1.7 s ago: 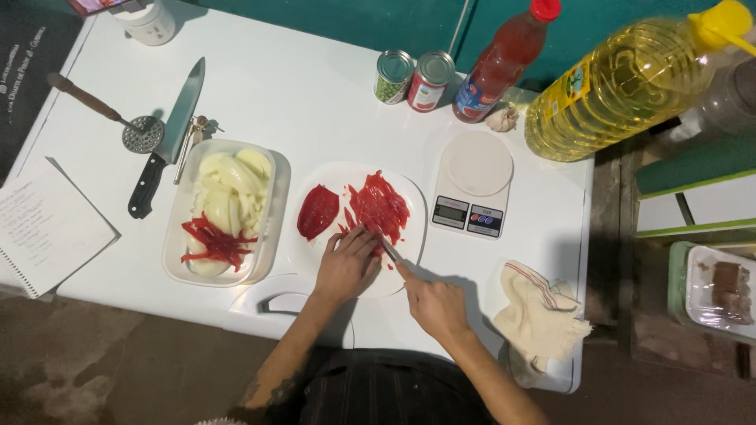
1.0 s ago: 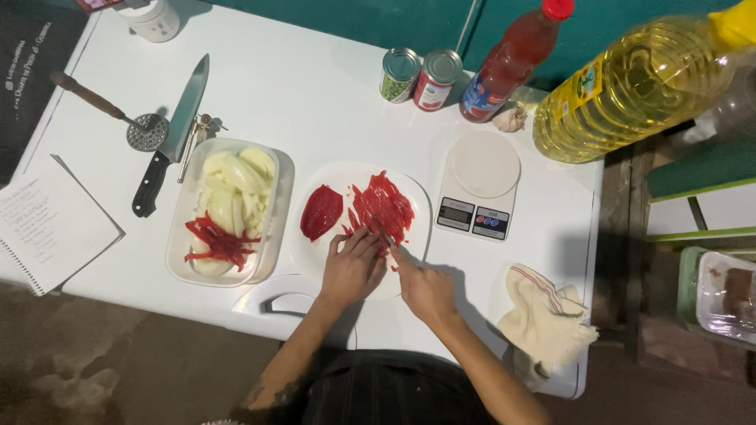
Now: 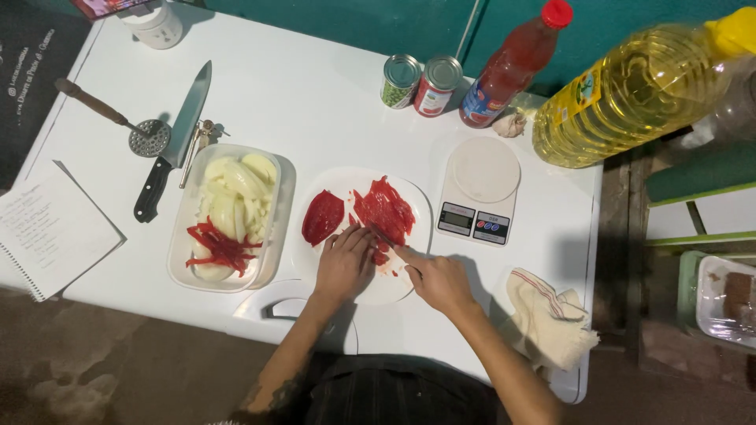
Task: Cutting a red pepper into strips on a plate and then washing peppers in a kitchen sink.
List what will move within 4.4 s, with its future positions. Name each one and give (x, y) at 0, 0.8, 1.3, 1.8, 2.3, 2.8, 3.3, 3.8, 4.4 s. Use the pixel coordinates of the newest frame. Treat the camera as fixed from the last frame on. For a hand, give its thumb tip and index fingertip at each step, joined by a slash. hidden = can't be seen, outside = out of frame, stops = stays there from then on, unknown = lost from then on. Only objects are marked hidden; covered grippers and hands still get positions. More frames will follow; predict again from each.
small black-handled knife: (396, 247) (385, 236) (396, 250) (394, 244) (403, 264) (412, 282) (417, 276) (398, 258) (389, 252)
right hand: (407, 267)/(397, 243) (392, 253)/(382, 232) (410, 270)/(397, 248) (404, 265)/(395, 243) (412, 287)/(405, 263) (436, 316)/(419, 282) (431, 303)/(420, 278) (413, 285)/(404, 262) (403, 276)/(392, 252)

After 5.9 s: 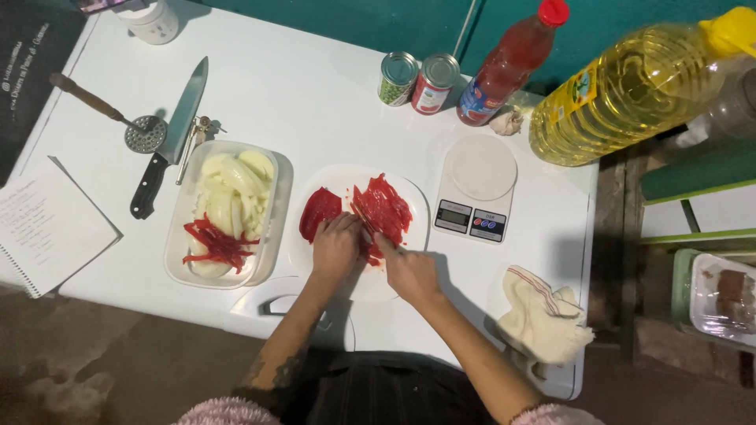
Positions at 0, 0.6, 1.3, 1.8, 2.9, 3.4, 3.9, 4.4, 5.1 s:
small black-handled knife: (376, 235) (383, 245) (377, 236) (396, 258) (394, 253) (395, 255) (412, 236) (400, 229) (364, 232)
bunch of red pepper strips: (380, 213) (380, 213) (380, 213) (380, 213) (380, 213) (380, 213) (380, 213) (348, 227) (322, 233)
left hand: (355, 236)/(358, 222) (363, 235)/(362, 229) (356, 236)/(361, 231) (360, 233)/(361, 231) (360, 236)/(363, 228) (354, 247)/(356, 240) (335, 255)/(352, 238) (332, 258)/(316, 231) (326, 250)/(320, 222)
right hand: (393, 258)/(381, 235) (396, 268)/(385, 245) (391, 257)/(379, 231) (417, 285)/(402, 259) (407, 279)/(397, 257) (408, 279)/(397, 258) (413, 262)/(410, 237) (409, 254)/(400, 232) (385, 238)/(363, 236)

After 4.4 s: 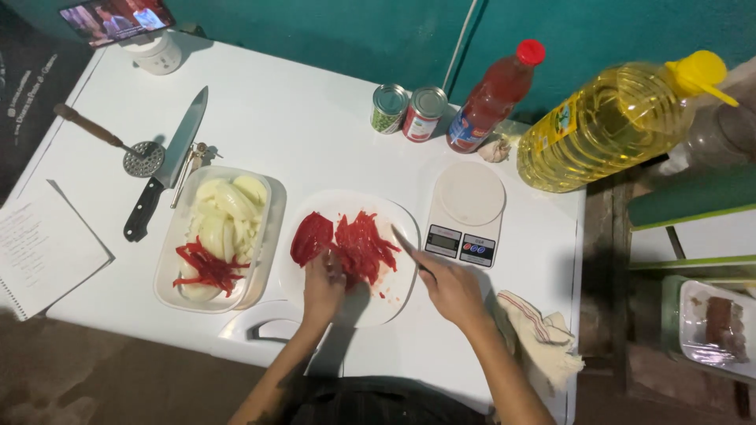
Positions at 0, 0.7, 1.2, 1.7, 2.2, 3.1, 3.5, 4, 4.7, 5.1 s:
small black-handled knife: (410, 249) (374, 251) (344, 266) (392, 277) (422, 285) (387, 296) (375, 297) (369, 290) (353, 265) (374, 298)
bunch of red pepper strips: (361, 246) (342, 248) (319, 259) (330, 267) (193, 240) (192, 266) stops
dark red pepper piece: (312, 237) (312, 237) (312, 237) (312, 237) (312, 237) (292, 257) (317, 265) (329, 266) stops
left hand: (341, 275)/(327, 248) (335, 267)/(330, 239) (342, 253)/(326, 246) (327, 257)/(322, 249) (209, 248)/(204, 226) (298, 278)/(299, 251) (321, 282)/(320, 257) (340, 283)/(340, 263) (345, 292)/(342, 258) (348, 291)/(340, 253)
right hand: (418, 274)/(410, 252) (394, 258)/(373, 254) (357, 273)/(345, 265) (423, 285)/(408, 277) (461, 303)/(436, 286) (412, 323)/(398, 302) (393, 322)/(375, 293) (384, 314)/(372, 283) (368, 300)/(357, 265) (396, 341)/(380, 301)

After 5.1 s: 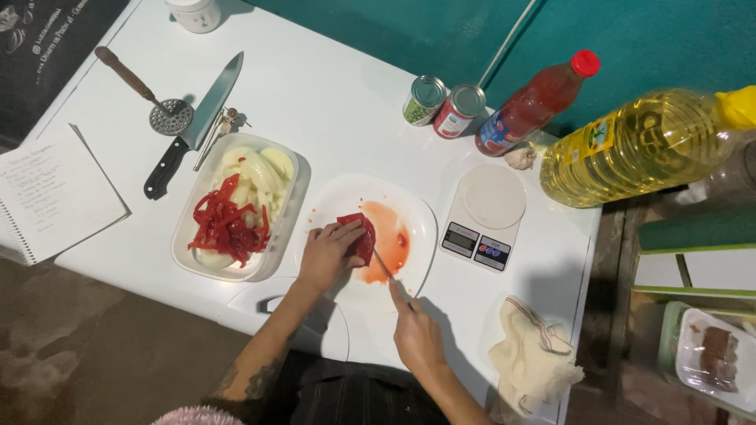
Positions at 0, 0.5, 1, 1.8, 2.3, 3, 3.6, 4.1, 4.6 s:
small black-handled knife: (390, 277) (374, 243) (390, 278) (369, 239) (391, 266) (388, 278) (369, 247) (392, 286) (371, 246)
right hand: (407, 320)/(395, 280) (387, 280)/(379, 246) (403, 318)/(394, 278) (380, 275)/(374, 238) (405, 305)/(395, 266) (401, 315)/(391, 277) (381, 281)/(373, 245) (413, 329)/(399, 288) (384, 282)/(374, 246)

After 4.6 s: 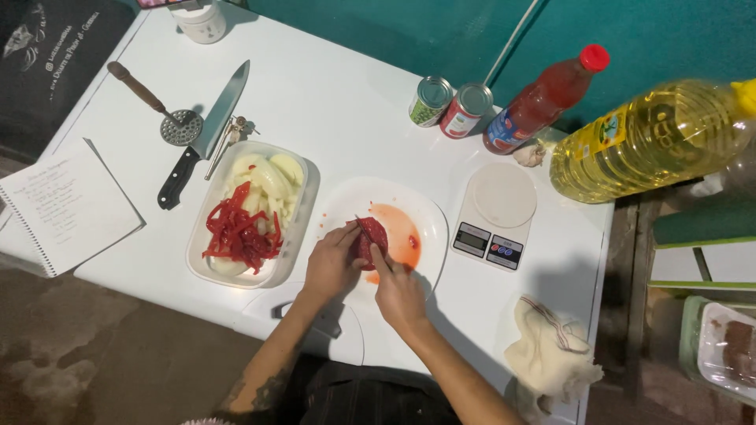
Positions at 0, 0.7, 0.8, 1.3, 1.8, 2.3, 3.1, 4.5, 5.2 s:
small black-handled knife: (373, 244) (396, 273) (381, 257) (377, 255) (392, 280) (381, 257) (388, 280) (387, 260) (363, 237)
left hand: (366, 263)/(358, 226) (366, 263)/(354, 226) (366, 264)/(355, 228) (368, 269)/(357, 227) (367, 268)/(354, 228) (360, 265)/(354, 230) (359, 265)/(351, 228) (360, 259)/(355, 233) (360, 251)/(358, 243)
right hand: (388, 281)/(376, 245) (412, 316)/(399, 274) (396, 296)/(385, 258) (390, 289)/(378, 253) (404, 314)/(393, 272) (396, 299)/(387, 255) (403, 317)/(389, 277) (409, 308)/(395, 268) (379, 275)/(367, 239)

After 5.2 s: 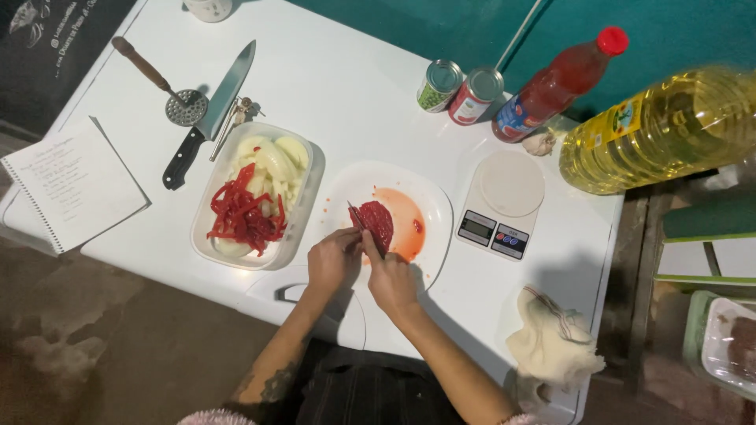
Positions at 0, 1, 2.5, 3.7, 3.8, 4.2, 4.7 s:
small black-handled knife: (365, 231) (371, 237) (369, 248) (422, 252) (429, 238) (423, 213) (411, 213)
left hand: (361, 246)/(360, 237) (364, 246)/(363, 237) (357, 245)/(359, 241) (349, 248)/(340, 228) (352, 246)/(342, 226) (358, 239)/(351, 219) (381, 212)/(371, 212)
right hand: (381, 270)/(369, 233) (387, 275)/(375, 239) (385, 280)/(372, 247) (437, 266)/(429, 248) (442, 246)/(436, 236) (441, 203)/(430, 204) (424, 212)/(413, 213)

